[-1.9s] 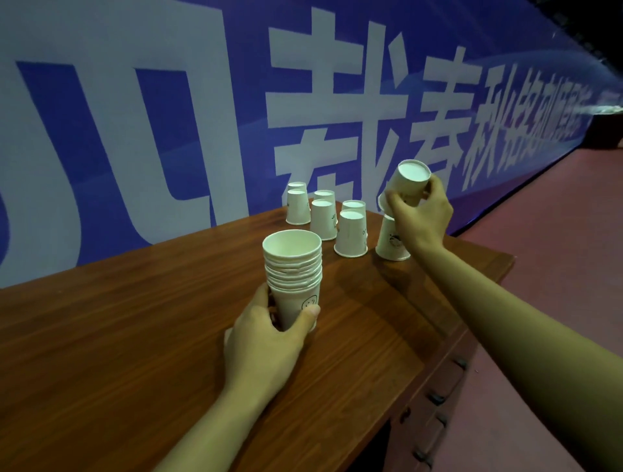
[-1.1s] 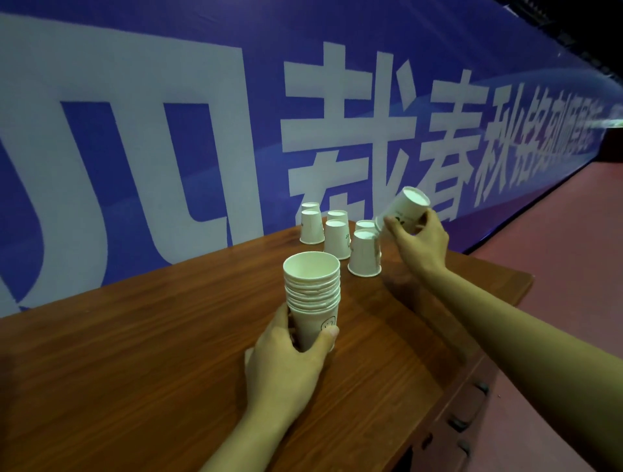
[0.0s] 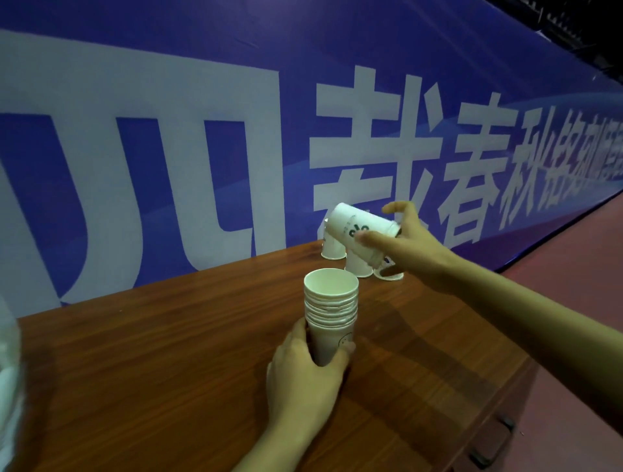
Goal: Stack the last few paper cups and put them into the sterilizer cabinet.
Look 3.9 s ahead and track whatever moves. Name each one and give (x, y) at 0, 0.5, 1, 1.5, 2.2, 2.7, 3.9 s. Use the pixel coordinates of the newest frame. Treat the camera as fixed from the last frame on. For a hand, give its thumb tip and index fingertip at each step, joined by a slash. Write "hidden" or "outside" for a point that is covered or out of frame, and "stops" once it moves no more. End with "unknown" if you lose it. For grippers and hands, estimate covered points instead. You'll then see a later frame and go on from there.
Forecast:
stack of white paper cups: (331, 311) (335, 317) (328, 306) (324, 304) (315, 289) (316, 290) hidden
white paper cup: (358, 232) (341, 261) hidden hidden hidden hidden hidden
white paper cup: (393, 253) (393, 253) (393, 253) (393, 253) (385, 222) (353, 231) hidden
left hand: (355, 338)/(322, 312) (358, 338)/(327, 316) (353, 341)/(325, 319) (347, 338)/(314, 322) (336, 317)/(310, 307) (335, 311)/(310, 305) unknown
right hand: (360, 237)/(376, 210) (330, 275)/(318, 229) (379, 223)/(350, 232) (385, 289)/(387, 285) (379, 215)/(403, 210) (347, 226)/(369, 214) unknown

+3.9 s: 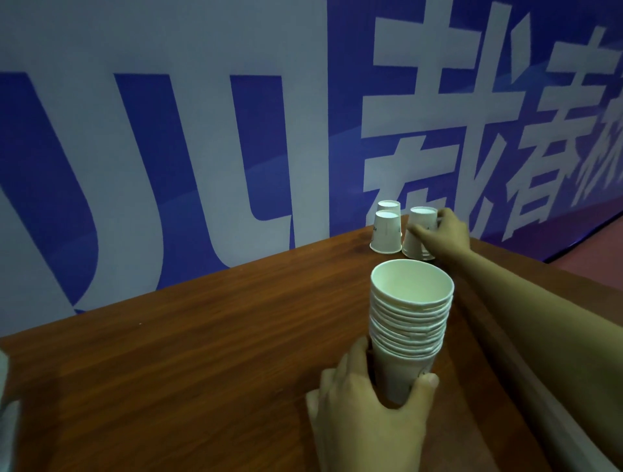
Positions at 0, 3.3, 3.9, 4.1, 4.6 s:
stack of white paper cups: hidden hidden (297, 373) (302, 367) (285, 363)

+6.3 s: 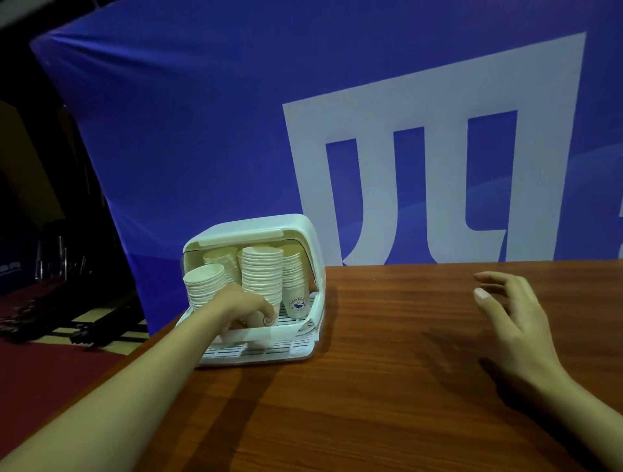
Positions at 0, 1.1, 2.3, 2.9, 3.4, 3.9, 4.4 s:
stack of white paper cups: (262, 282) (258, 286) (248, 284) (237, 283) (230, 284) stops
clear sterilizer cabinet lid: (241, 236) (241, 236) (241, 236) (241, 236) (239, 236) (233, 259) (235, 255)
left hand: (271, 320)/(256, 312) (272, 289)/(252, 286) (231, 310)/(207, 305) (215, 305)/(186, 285) (205, 273)/(194, 236) (188, 283)/(189, 260) (209, 289)/(194, 259)
right hand: (480, 291)/(473, 275) (470, 300)/(470, 284) (242, 314)/(274, 302) (236, 307)/(267, 287) (274, 253)/(282, 231) (269, 273)/(279, 253) (251, 289)/(274, 244)

